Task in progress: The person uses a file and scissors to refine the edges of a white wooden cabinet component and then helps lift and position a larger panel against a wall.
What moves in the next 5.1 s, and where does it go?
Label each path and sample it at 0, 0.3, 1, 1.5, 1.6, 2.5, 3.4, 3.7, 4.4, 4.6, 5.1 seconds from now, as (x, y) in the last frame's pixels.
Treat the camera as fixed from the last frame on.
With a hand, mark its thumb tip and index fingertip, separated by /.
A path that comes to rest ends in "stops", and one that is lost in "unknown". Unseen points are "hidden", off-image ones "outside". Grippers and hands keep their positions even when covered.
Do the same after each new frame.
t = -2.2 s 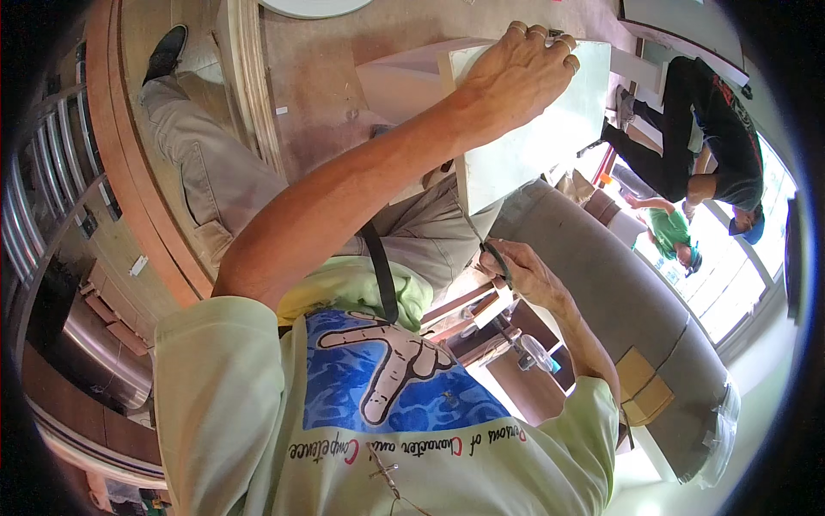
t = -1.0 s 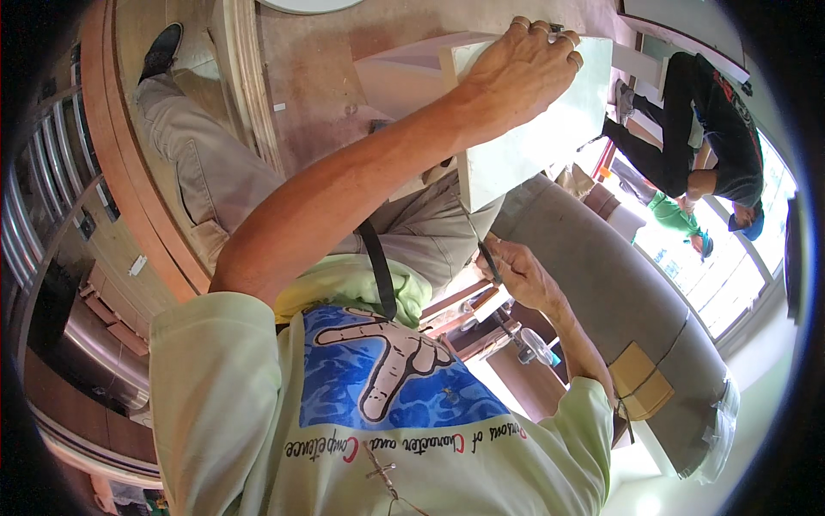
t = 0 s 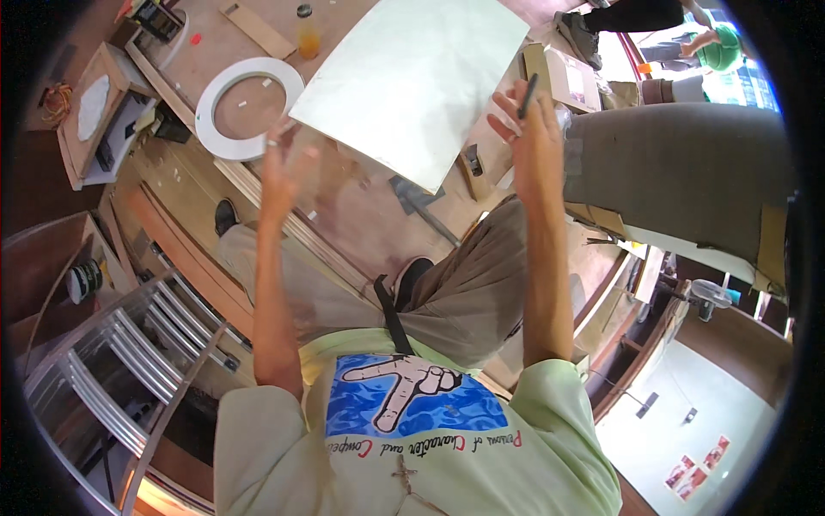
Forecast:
white wooden cabinet component: (406, 88) (413, 78) (418, 71) (438, 43) (440, 46) (420, 130) (445, 152) (457, 157) (462, 160) (460, 157) (450, 154)
black-handled scissors: (527, 95) (512, 89) (481, 77) (529, 23) (534, 20) (497, 43) (494, 138) (501, 143) (502, 149) (500, 148) (506, 143)
left hand: (309, 145)/(290, 116) (386, 159)/(336, 114) (330, 119)/(331, 90) (381, 22)/(379, 17) (400, 11)/(394, 6) (423, 44)/(403, 42) (417, 87)/(381, 79) (437, 99)/(396, 93) (437, 111)/(400, 91) (426, 106)/(392, 89) (412, 112)/(379, 94)
right hand: (531, 93)/(510, 84) (511, 93)/(496, 91) (487, 83)/(474, 82) (531, 25)/(512, 27) (537, 21)/(518, 24) (506, 31)/(482, 42) (471, 152)/(488, 172) (485, 154)/(494, 173) (495, 166)/(500, 179) (494, 167)/(499, 180) (500, 165)/(511, 178)

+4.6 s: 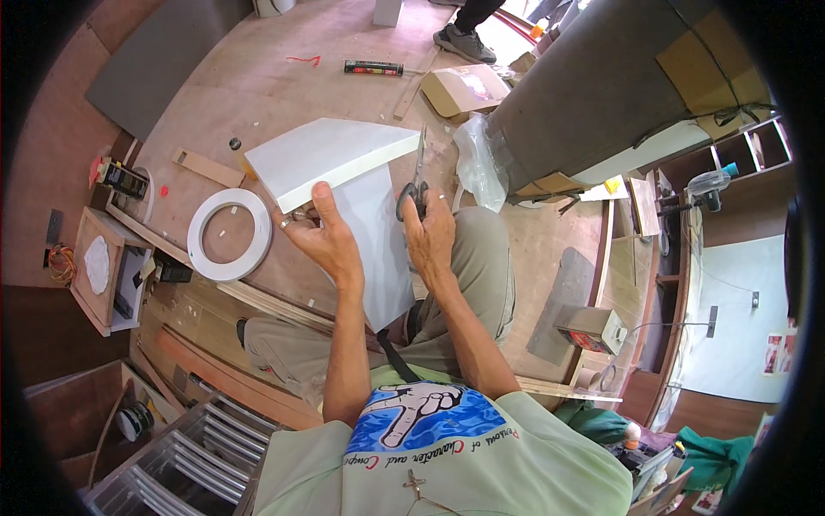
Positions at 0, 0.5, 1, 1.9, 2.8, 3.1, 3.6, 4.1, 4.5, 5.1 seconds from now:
white wooden cabinet component: (362, 206) (354, 208) (350, 209) (331, 209) (322, 161) (330, 149) (330, 151) (331, 152) (328, 171) (332, 151)
black-handled scissors: (418, 181) (417, 174) (484, 173) hidden hidden hidden (470, 251) (470, 251) hidden hidden
metal file with wooden handle: (414, 262) (414, 262) (414, 262) (414, 262) (414, 262) (414, 262) (414, 262) (414, 262) (414, 262) (425, 186)
left hand: (315, 185)/(298, 184) (309, 194)/(292, 191) (303, 186)/(282, 186) (275, 153)/(268, 149) (305, 100)/(283, 107) (317, 92)/(298, 99) stops
right hand: (406, 199)/(420, 207) (407, 194)/(424, 200) (476, 179)/(465, 185) (500, 209)/(505, 204) (361, 85)/(367, 72) (369, 81)/(375, 71) (377, 81)/(375, 77) (371, 122)/(381, 116) (403, 202)/(404, 187) (425, 205)/(428, 185)

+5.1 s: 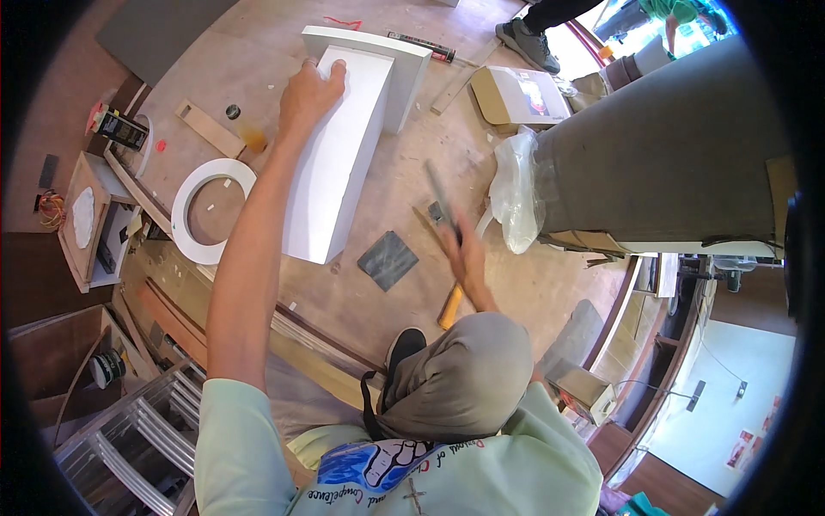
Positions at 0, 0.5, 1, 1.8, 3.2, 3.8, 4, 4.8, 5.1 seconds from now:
white wooden cabinet component: (346, 142) (349, 143) (342, 144) (346, 143) (351, 141) (351, 129) (356, 127) (343, 145) (341, 144)
metal file with wooden handle: (450, 217) (445, 60) (443, 54) (442, 68) (438, 42) (422, 54) (444, 57) (445, 51) (436, 45)
right hand: (444, 229)/(453, 205) (452, 85)/(449, 61) (453, 82)/(449, 60) (450, 92)/(446, 67) (445, 66)/(446, 48) (436, 52)/(440, 65) (448, 59)/(445, 68) (452, 74)/(446, 53) (443, 62)/(438, 44)

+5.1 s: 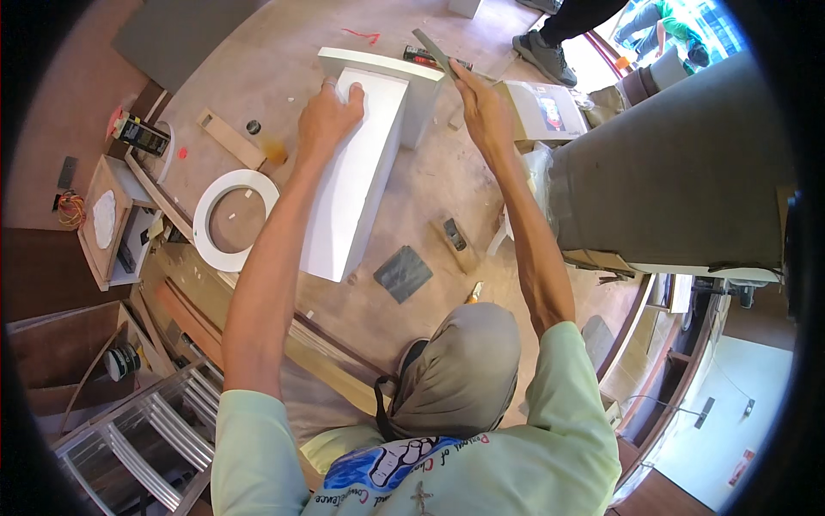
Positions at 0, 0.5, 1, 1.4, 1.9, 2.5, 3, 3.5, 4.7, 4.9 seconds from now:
white wooden cabinet component: (361, 161) (365, 161) (365, 160) (365, 162) (359, 164) (351, 163) (363, 182) (348, 156) (322, 248) (326, 229)
metal file with wooden handle: (451, 72) (468, 82) (459, 81) (462, 83) (449, 87) (446, 90) (457, 109) (459, 112) (420, 185) (427, 240)
left hand: (359, 87)/(333, 85) (361, 85)/(336, 84) (363, 85)/(336, 84) (363, 86)/(338, 83) (360, 86)/(335, 85) (355, 88)/(346, 88) (321, 251)/(312, 237) (303, 212)/(309, 201) (289, 168)/(263, 206) (302, 148)/(271, 184)
right hand: (461, 83)/(455, 64) (468, 81)/(460, 65) (457, 71)/(450, 75) (463, 99)/(467, 82) (454, 100)/(460, 79) (428, 87)/(441, 91) (453, 88)/(455, 98) (457, 60)/(464, 59) (414, 174)/(415, 193) (419, 237)/(429, 233)

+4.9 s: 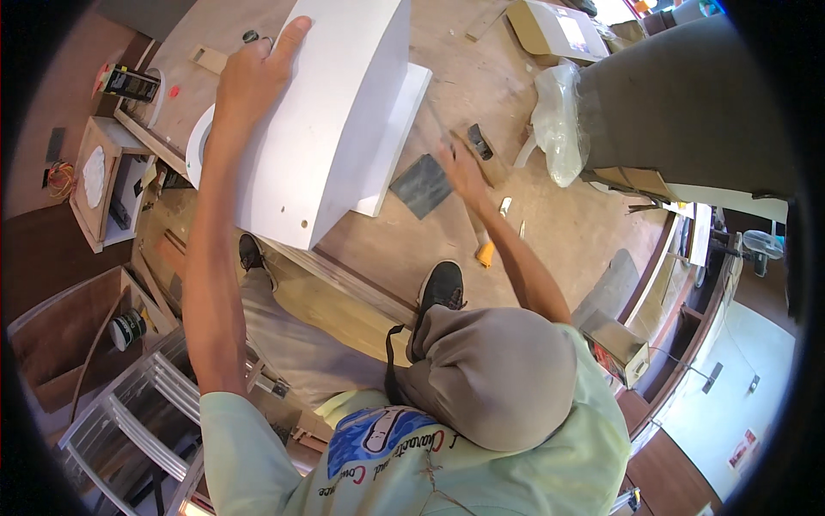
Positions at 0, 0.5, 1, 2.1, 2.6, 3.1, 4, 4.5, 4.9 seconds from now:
white wooden cabinet component: (335, 119) (338, 112) (336, 127) (342, 119) (341, 119) (340, 117) (335, 129) (328, 136) (326, 138)
metal file with wooden handle: (450, 144) (455, 210) (460, 213) (460, 213) (460, 213) (460, 213) (463, 202) (452, 172) (437, 144)
small wooden hand plane: (483, 151) (483, 151) (483, 151) (483, 151) (481, 150) (475, 121) (439, 98) stops
left hand: (308, 24)/(269, 77) (310, 8)/(265, 36) (334, 4)/(315, 20) (331, 2)/(293, 34) (324, 2)/(296, 34) (313, 11)/(297, 36) (290, 30)/(276, 66) (280, 32)/(269, 62) (279, 26)/(272, 60)
right hand: (440, 146)/(449, 146) (445, 204)/(444, 185) (405, 216)/(383, 199) (412, 148)/(413, 120) (480, 171)/(501, 148) (467, 136)/(495, 133) (451, 183)/(465, 161) (456, 192)/(459, 168) (449, 157)/(439, 140)

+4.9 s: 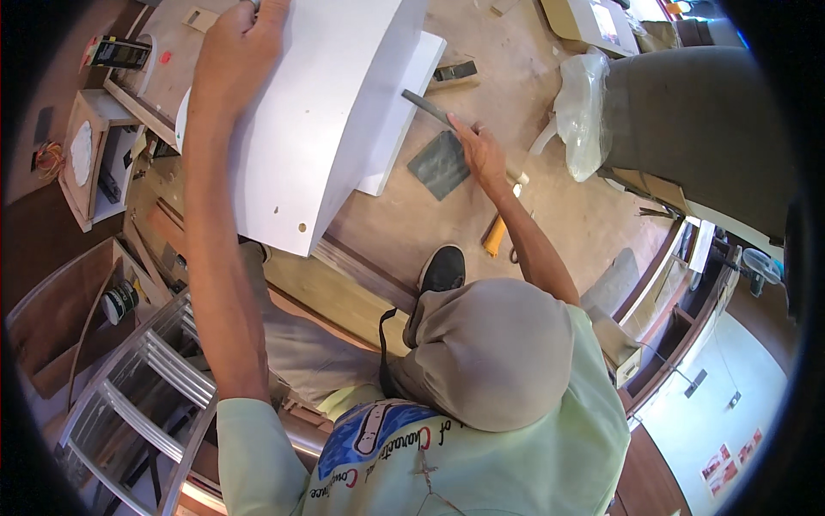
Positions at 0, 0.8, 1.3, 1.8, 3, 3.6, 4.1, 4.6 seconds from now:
metal file with wooden handle: (451, 124) (448, 88) (446, 82) (449, 80) (452, 58) (447, 90) (450, 101) (450, 86)
left hand: outside/(268, 24) outside/(271, 9) outside/(282, 13) outside/(272, 17) outside/(276, 26) outside/(274, 14) outside/(280, 14) outside/(277, 8)
right hand: (459, 135)/(450, 117) (451, 114)/(451, 90) (451, 108)/(451, 87) (450, 96)/(453, 77) (450, 80)/(455, 61) (449, 116)/(452, 93) (450, 125)/(455, 101) (453, 103)/(456, 83)

